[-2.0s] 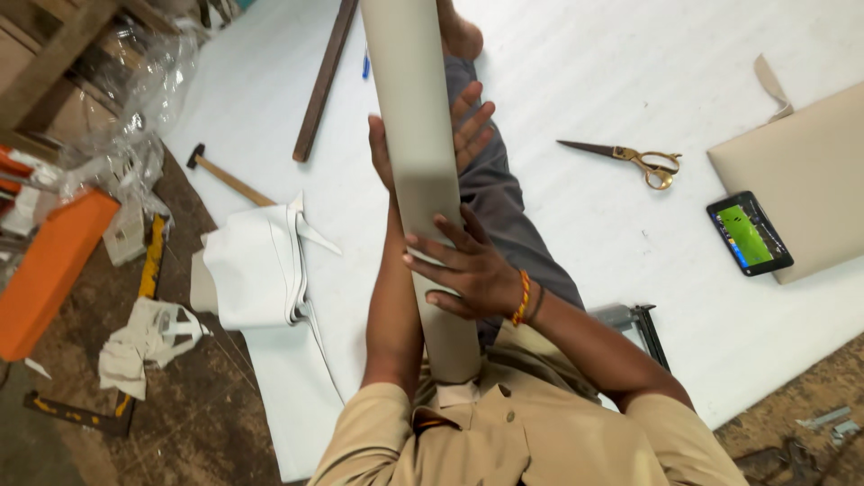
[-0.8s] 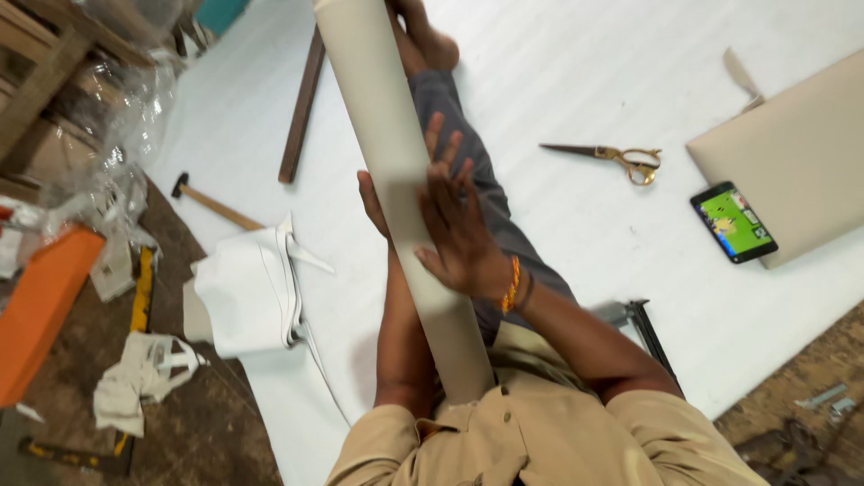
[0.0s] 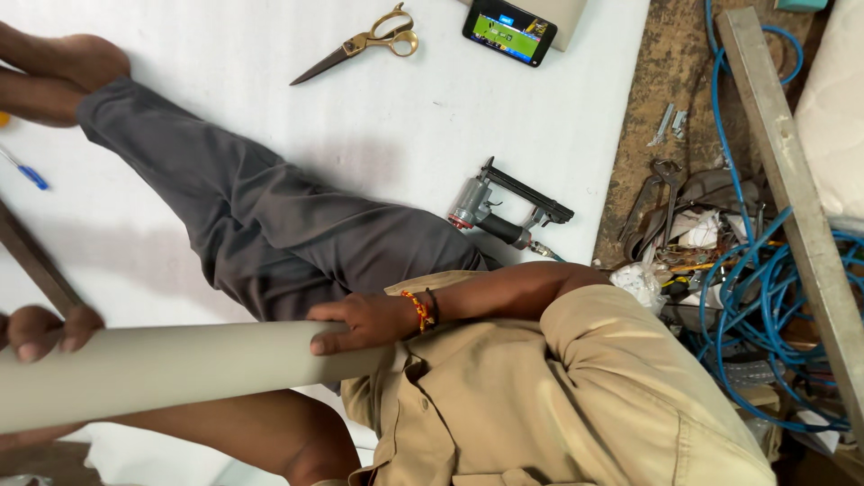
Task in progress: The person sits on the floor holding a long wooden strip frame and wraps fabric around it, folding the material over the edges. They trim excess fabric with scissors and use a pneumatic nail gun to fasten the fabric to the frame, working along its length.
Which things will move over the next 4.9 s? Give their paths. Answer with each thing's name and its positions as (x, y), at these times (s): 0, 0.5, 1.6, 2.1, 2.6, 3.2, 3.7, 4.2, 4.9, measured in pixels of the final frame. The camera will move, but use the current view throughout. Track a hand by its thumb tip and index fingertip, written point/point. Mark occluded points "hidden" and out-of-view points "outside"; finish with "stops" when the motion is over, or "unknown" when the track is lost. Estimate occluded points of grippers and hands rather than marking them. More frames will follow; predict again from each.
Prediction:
fabric-wrapped wooden strip: (142, 370) (141, 333) (143, 246) (174, 264) (264, 255) (255, 241) (276, 235) (281, 226) (274, 226)
brass-handled scissors: (356, 46) (356, 46) (347, 54) (347, 58) (395, 61) (469, 129) (524, 268) (497, 253) (507, 233)
left hand: outside outside/(13, 324) (152, 199)/(47, 241) (229, 280)/(177, 290) (373, 307)/(324, 306) (375, 270)/(339, 261) (403, 262)/(394, 252) (402, 257)/(405, 246) (388, 249)/(382, 246)
right hand: (317, 352)/(315, 338) (343, 323)/(303, 279) (352, 40)/(341, 20) (362, 42)/(350, 30) (414, 73)/(413, 64) (484, 164)/(501, 174) (576, 288)/(577, 295) (529, 265)/(542, 281) (536, 258)/(564, 258)

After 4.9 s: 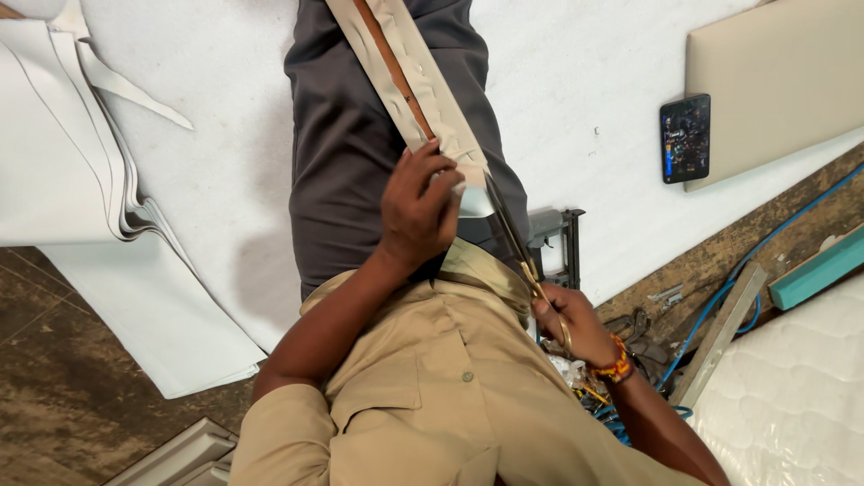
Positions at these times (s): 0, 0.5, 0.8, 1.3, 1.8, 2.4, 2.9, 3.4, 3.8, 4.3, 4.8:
fabric-wrapped wooden strip: (389, 61) (394, 46) (400, 46) (405, 44) (408, 36) (400, 23) (395, 26) (416, 54) (413, 66) (427, 62) (435, 63)
brass-handled scissors: (524, 263) (584, 220) (603, 222) (585, 182) (585, 173) (572, 169) (563, 163) (594, 206) (553, 281) (545, 265) (548, 260)
wide white fabric scrap: hidden hidden hidden hidden hidden (546, 107) (541, 120) outside hidden hidden hidden
left hand: (456, 186)/(458, 179) (487, 133)/(487, 125) (494, 127)/(504, 120) (531, 120)/(521, 114) (540, 107)/(524, 103) (566, 85)/(546, 82) (561, 96)/(536, 85) (441, 43)/outside (479, 189)/(511, 127) (498, 184)/(514, 143) (506, 184)/(518, 148)
right hand: (534, 301)/(543, 317) (568, 262)/(616, 256) (590, 258)/(638, 255) (581, 212)/(630, 218) (585, 201)/(627, 205) (568, 201)/(613, 200) (549, 203)/(598, 199) (581, 257)/(607, 257) (559, 330)/(577, 329) (558, 299)/(573, 304) (560, 291)/(579, 305)

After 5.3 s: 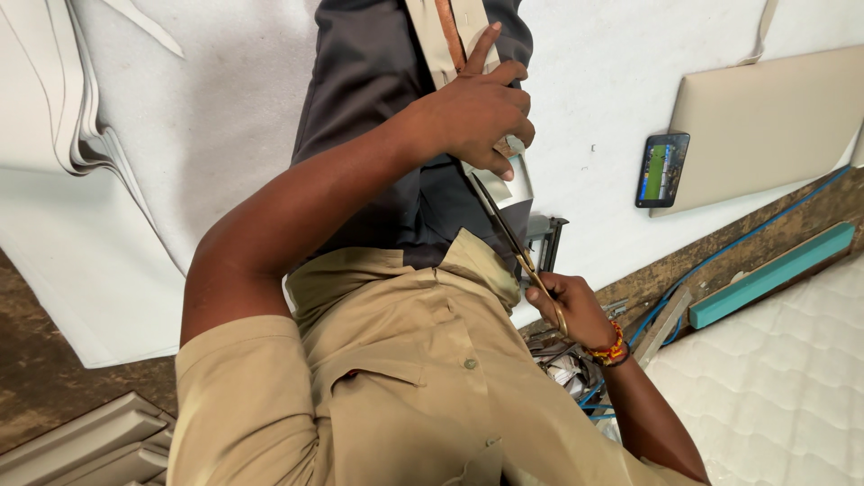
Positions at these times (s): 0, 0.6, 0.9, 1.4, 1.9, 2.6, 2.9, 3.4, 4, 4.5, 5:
fabric-wrapped wooden strip: (455, 40) (454, 27) outside (304, 75) (308, 69) (304, 63) (305, 63) (292, 52) (307, 65) outside outside
brass-handled scissors: (522, 259) (530, 264) (547, 271) (498, 283) (499, 270) (537, 250) (548, 232) (563, 230) (542, 248) (531, 203) (509, 232)
short beige fabric scrap: hidden hidden hidden hidden hidden hidden (531, 149) (547, 100) outside stops
left hand: (505, 180)/(516, 150) (519, 164)/(529, 130) (593, 126)/(596, 86) (522, 129)/(546, 100) (491, 156)/(503, 139) (508, 144)/(505, 132) (516, 147)/(508, 137) (532, 94)/(526, 92) (328, 43)/outside outside outside
right hand: (529, 289)/(545, 309) (536, 299)/(545, 314) (546, 308)/(533, 316) (516, 320)/(493, 329) (489, 306)/(506, 309) (508, 277)/(542, 288) (527, 256)/(557, 271) (548, 255)/(578, 270) (526, 269)/(514, 284) (517, 219)/(501, 235) (500, 255)/(486, 268)

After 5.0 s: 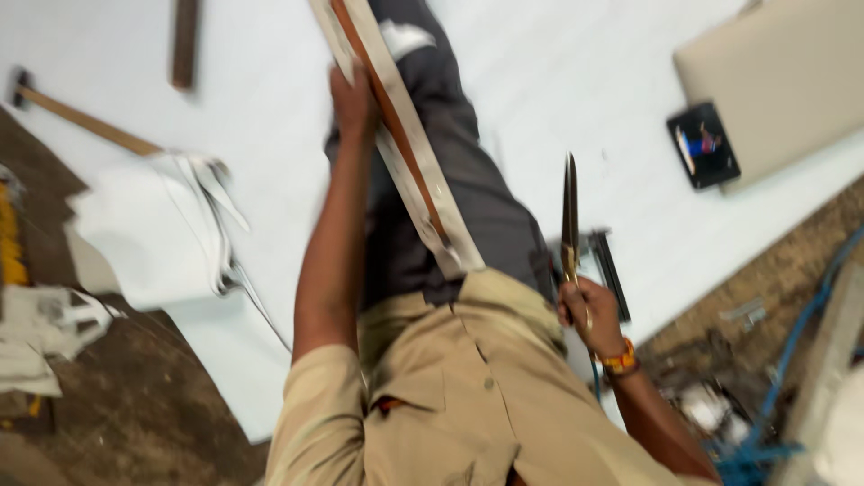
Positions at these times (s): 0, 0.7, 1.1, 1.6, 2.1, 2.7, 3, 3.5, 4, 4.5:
fabric-wrapped wooden strip: (385, 108) (401, 135) (399, 136) (401, 137) (410, 140) (415, 138) (419, 135) (419, 123) (414, 107) (416, 109)
brass-handled scissors: (570, 259) (574, 312) (565, 326) (555, 309) (558, 293) (563, 288) (572, 285) (625, 275) (638, 198) (615, 176)
left hand: (352, 31)/(354, 38) (466, 229)/(469, 197) (479, 230)/(485, 228) (484, 233)/(487, 235) (491, 232)/(497, 236) (502, 234)/(505, 234) (507, 234)/(507, 236) (481, 174)/(472, 167) (511, 149)/(498, 143) (526, 143)/(510, 146)
right hand: (567, 284)/(561, 303) (590, 344)/(585, 358) (593, 364)/(585, 375) (578, 341)/(575, 354) (567, 317)/(582, 340) (573, 313)/(586, 337) (579, 310)/(590, 334) (616, 322)/(662, 315) (634, 240)/(691, 225) (624, 197)/(677, 191)

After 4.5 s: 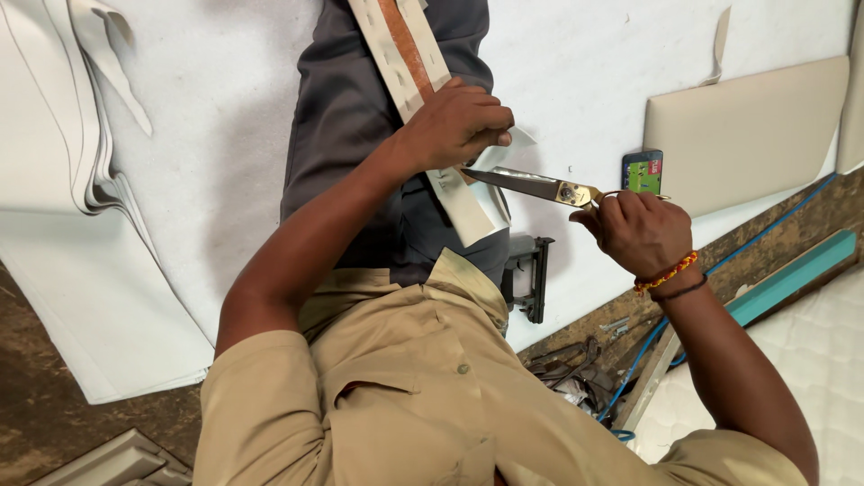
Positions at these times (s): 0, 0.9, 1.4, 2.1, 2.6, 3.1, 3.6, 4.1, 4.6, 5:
fabric-wrapped wooden strip: (410, 57) (420, 97) (433, 103) (447, 95) (449, 90) (446, 92) (437, 88) (428, 51) (399, 30) (396, 34)
brass-handled scissors: (572, 194) (547, 319) (518, 306) (515, 291) (514, 288) (511, 287) (518, 279) (508, 303) (454, 268) (440, 252)
left hand: (513, 138)/(495, 135) (452, 207)/(461, 197) (480, 221)/(475, 207) (495, 205)/(490, 198) (497, 211)/(492, 201) (497, 211)/(499, 203) (497, 200)/(494, 200) (497, 124)/(489, 124) (438, 128)/(438, 133) (417, 147)/(415, 158)
right hand: (574, 216)/(617, 224) (550, 351)/(556, 353) (525, 342)/(535, 345) (521, 318)/(542, 334) (520, 319)/(531, 332) (510, 313)/(528, 329) (510, 313)/(535, 321) (533, 336)/(507, 353) (485, 284)/(451, 321) (460, 266)/(435, 307)

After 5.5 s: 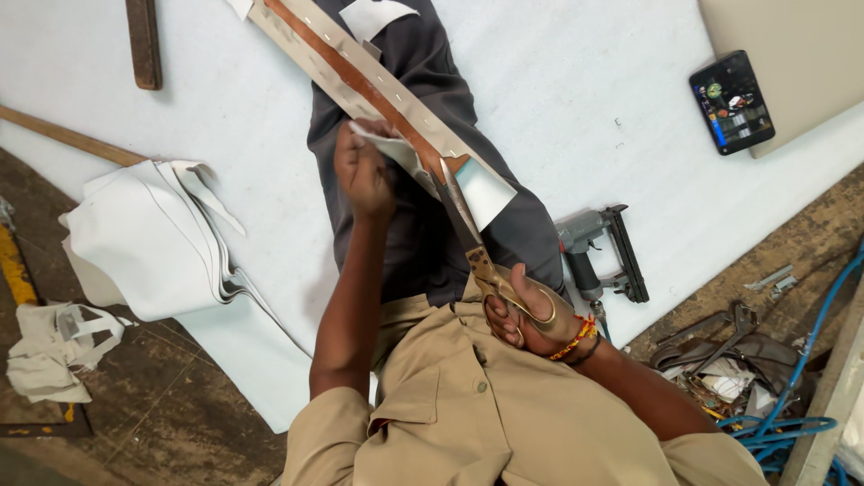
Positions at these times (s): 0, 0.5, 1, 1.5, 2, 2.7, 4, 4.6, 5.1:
fabric-wrapped wooden strip: (367, 92) (366, 87) (356, 92) (362, 97) (308, 61) (135, 158) (190, 55) (212, 259) (254, 293)
brass-handled scissors: (479, 262) (467, 246) (455, 236) (564, 112) (542, 111) stops
pointed beige fabric scrap: (391, 146) (411, 164) (337, 159) (287, 169) stops
left hand: (365, 135)/(378, 135) (396, 149)/(405, 163) (309, 157)/(321, 149) (387, 165)/(389, 124) (398, 181)/(425, 161) outside outside (62, 207)/outside (84, 275)/(9, 248)
right hand: (523, 262)/(506, 312) (507, 238)/(494, 291) (485, 250)/(483, 285) (536, 141)/(561, 158) (521, 153)/(534, 127) (338, 163)/(382, 72) (346, 154)/(341, 122) (353, 240)/(314, 208) (267, 263)/(304, 235)

